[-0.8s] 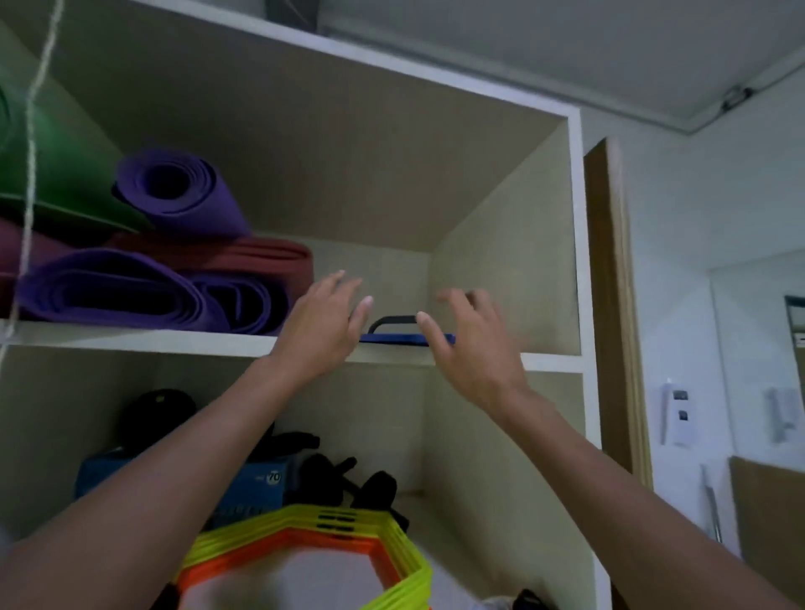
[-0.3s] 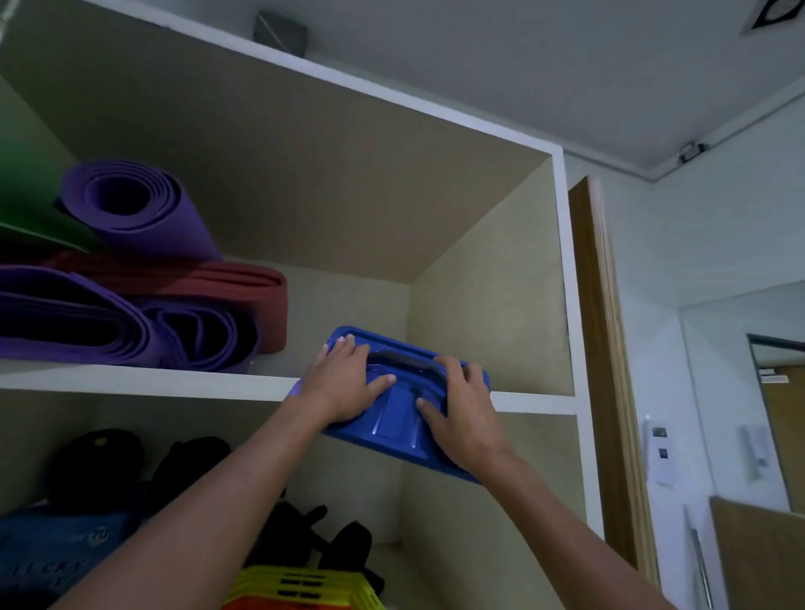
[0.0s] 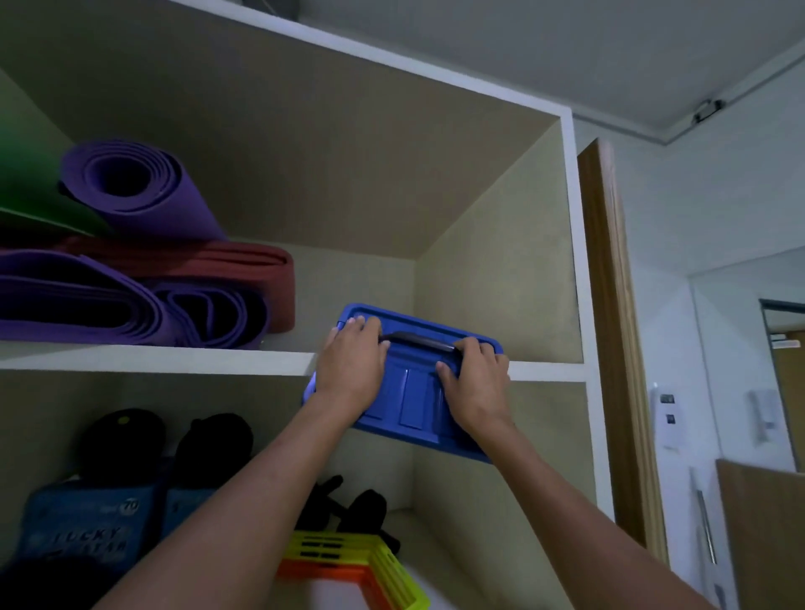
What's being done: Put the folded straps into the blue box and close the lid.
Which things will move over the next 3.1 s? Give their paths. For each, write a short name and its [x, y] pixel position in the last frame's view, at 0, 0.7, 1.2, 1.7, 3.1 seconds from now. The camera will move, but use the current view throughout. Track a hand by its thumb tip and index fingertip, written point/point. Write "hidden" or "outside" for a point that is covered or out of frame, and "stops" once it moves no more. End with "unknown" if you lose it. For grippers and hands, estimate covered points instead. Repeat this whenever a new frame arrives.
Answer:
blue plastic lid with black handle: [410, 384] outside outside outside outside
left hand: [387, 336]/[376, 336] outside outside outside outside
right hand: [443, 361]/[453, 353] outside outside outside outside

